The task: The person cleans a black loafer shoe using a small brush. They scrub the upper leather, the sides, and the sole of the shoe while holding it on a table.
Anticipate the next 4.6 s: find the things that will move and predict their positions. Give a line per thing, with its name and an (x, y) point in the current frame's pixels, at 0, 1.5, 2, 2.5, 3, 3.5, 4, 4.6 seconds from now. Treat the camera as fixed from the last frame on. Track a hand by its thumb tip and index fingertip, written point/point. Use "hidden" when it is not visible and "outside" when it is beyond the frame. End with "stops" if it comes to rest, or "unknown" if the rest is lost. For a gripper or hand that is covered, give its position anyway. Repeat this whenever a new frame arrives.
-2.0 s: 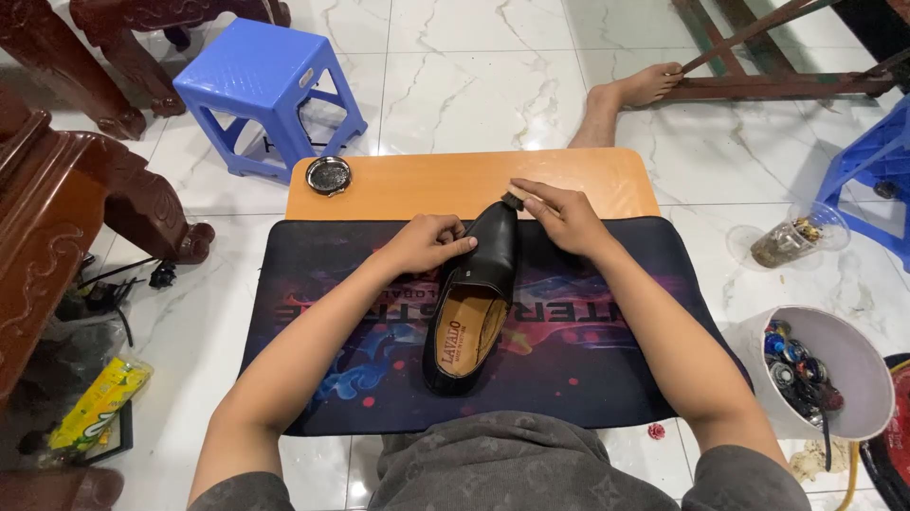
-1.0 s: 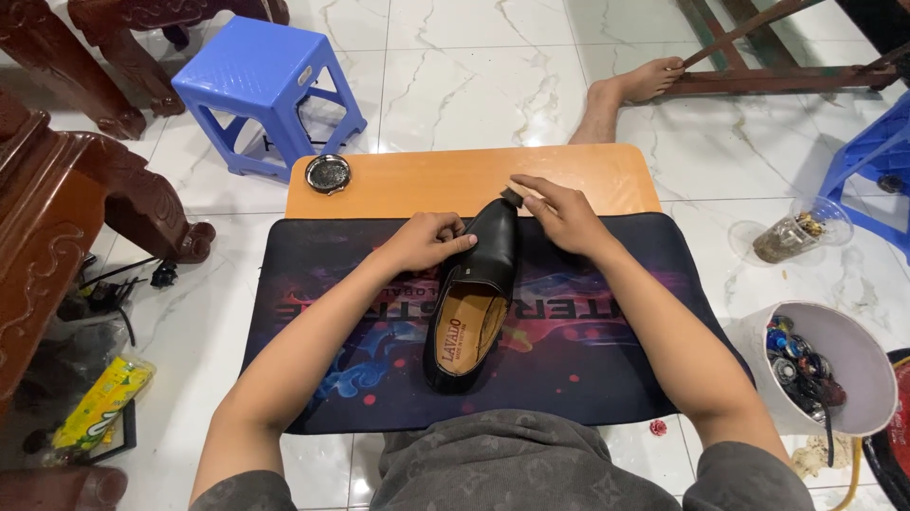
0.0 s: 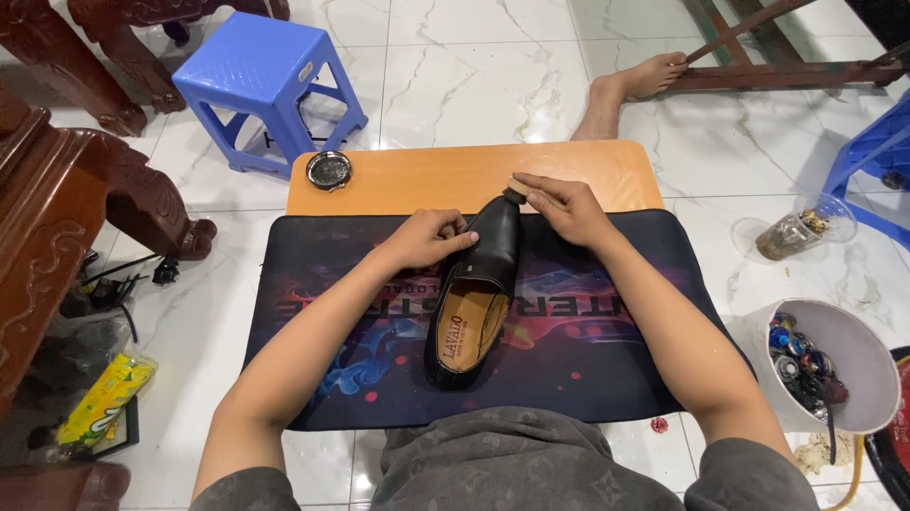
left hand: (473, 234)/(461, 237) (473, 234)/(459, 238) (474, 234)/(460, 237) (481, 257)/(456, 241) stops
right hand: (530, 197)/(516, 178) (517, 201)/(506, 178) (516, 201)/(502, 181) (514, 207)/(498, 185) (517, 209)/(501, 186) (518, 208)/(503, 186) (522, 202)/(505, 180) (518, 212)/(500, 185)

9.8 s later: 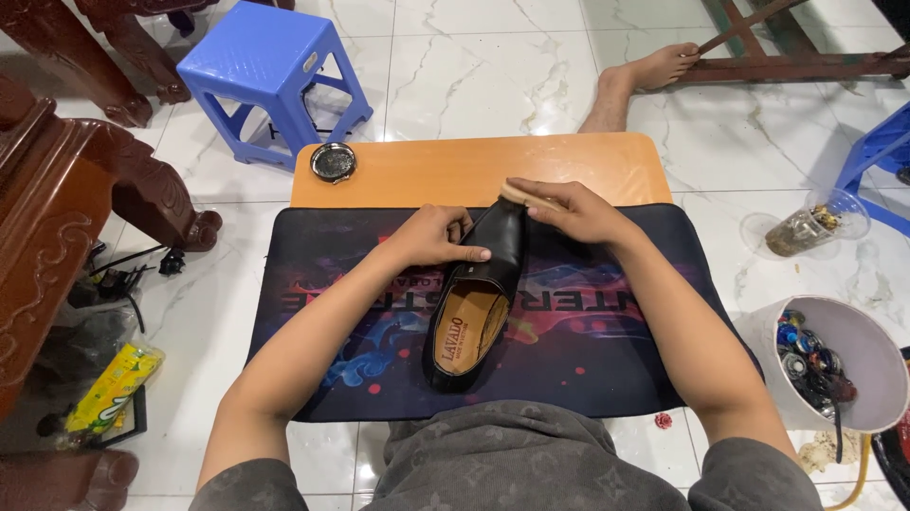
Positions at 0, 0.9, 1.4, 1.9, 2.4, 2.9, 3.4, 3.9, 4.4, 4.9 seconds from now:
black leather loafer: (478, 291) (477, 290) (480, 290) (457, 245) (465, 246) stops
small wooden shoe brush: (526, 197) (523, 197) (536, 189) (558, 166) (521, 184) (483, 239) (506, 199) (511, 196) (489, 243) (491, 227)
left hand: (488, 256)/(465, 235) (487, 256)/(465, 235) (474, 303)/(484, 227) (449, 226)/(467, 209) (456, 233)/(470, 222) (463, 231)/(468, 227) (459, 233)/(466, 226) (459, 234)/(462, 232) (446, 237)/(438, 243) (447, 237)/(436, 243)
right hand: (529, 213)/(509, 182) (533, 211)/(511, 181) (543, 201)/(536, 183) (560, 179)/(550, 147) (529, 201)/(525, 170) (496, 256)/(461, 228) (516, 219)/(494, 185) (521, 209)/(517, 182) (497, 248)/(508, 256) (506, 222)/(509, 234)

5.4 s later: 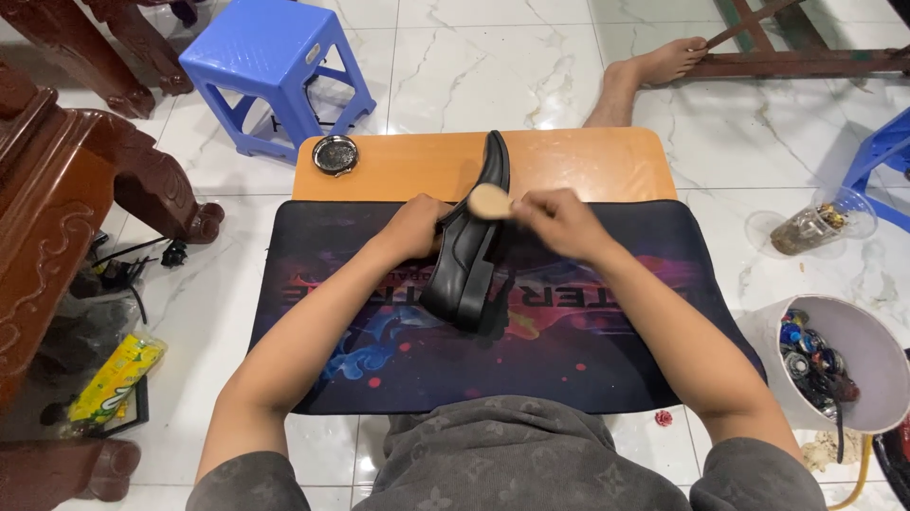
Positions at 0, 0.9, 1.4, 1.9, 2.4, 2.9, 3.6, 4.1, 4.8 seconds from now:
black leather loafer: (471, 238) (480, 220) stops
small wooden shoe brush: (499, 204) (498, 240) (495, 263) (495, 211) (489, 227) (496, 213) (487, 240) (490, 252) (486, 228)
right hand: (514, 210)/(520, 229) (511, 230)/(516, 244) (503, 248)/(507, 239) (512, 206)/(523, 205) (511, 208)/(507, 207) (506, 225)/(513, 205) (500, 249)/(505, 239) (505, 263)/(508, 251) (502, 242)/(505, 226)

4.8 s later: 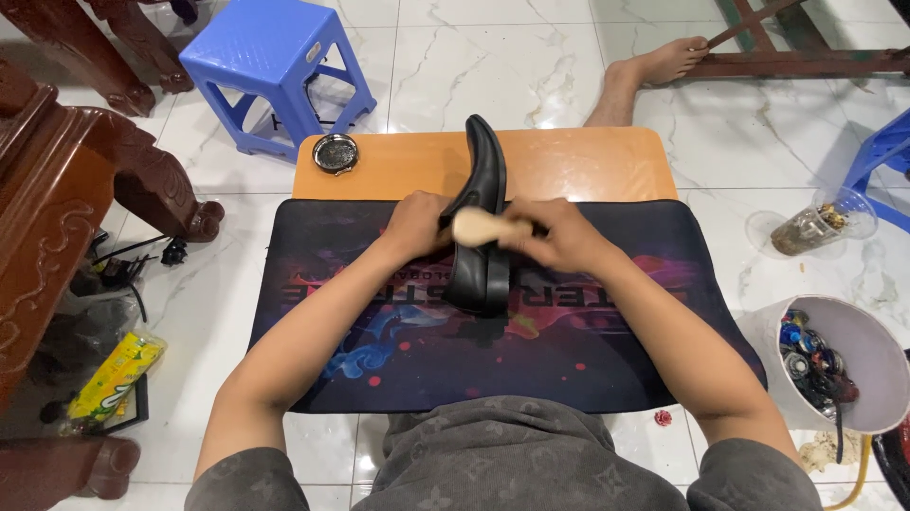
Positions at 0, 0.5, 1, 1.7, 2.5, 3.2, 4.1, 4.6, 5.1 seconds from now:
small wooden shoe brush: (488, 227) (487, 243) (492, 211) (496, 210) (490, 247) (491, 251) (497, 235) (499, 213) (496, 238)
right hand: (503, 241)/(506, 225) (503, 253)/(507, 240) (505, 227)/(508, 214) (510, 223)/(513, 210) (505, 256)/(504, 241) (507, 257)/(506, 242) (513, 246)/(513, 232) (513, 224)/(516, 211) (512, 250)/(511, 234)

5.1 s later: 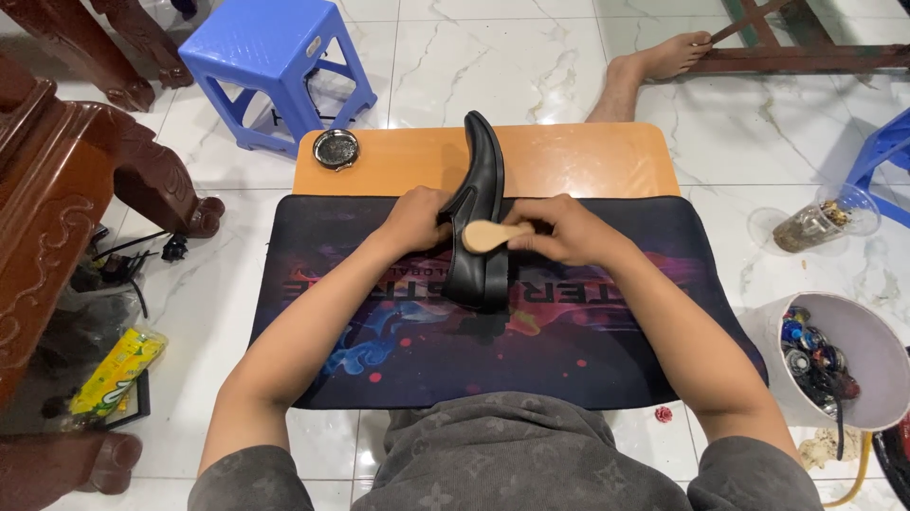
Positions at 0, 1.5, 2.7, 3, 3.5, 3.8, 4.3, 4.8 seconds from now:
small wooden shoe brush: (495, 234) (494, 230) (497, 231) (500, 216) (498, 219) (499, 233) (501, 212) (501, 234)
left hand: (446, 223)/(444, 218) (447, 222)/(453, 206) (449, 222)/(457, 202) (450, 221)/(456, 204) (449, 222)/(455, 202) (445, 222)/(452, 207) (449, 224)/(448, 214) (446, 223)/(447, 214)
right hand: (510, 246)/(509, 230) (508, 239)/(507, 225) (512, 239)/(510, 225) (513, 226)/(513, 210) (514, 228)/(513, 211) (516, 243)/(514, 230) (515, 223)/(518, 208) (517, 247)/(518, 234)

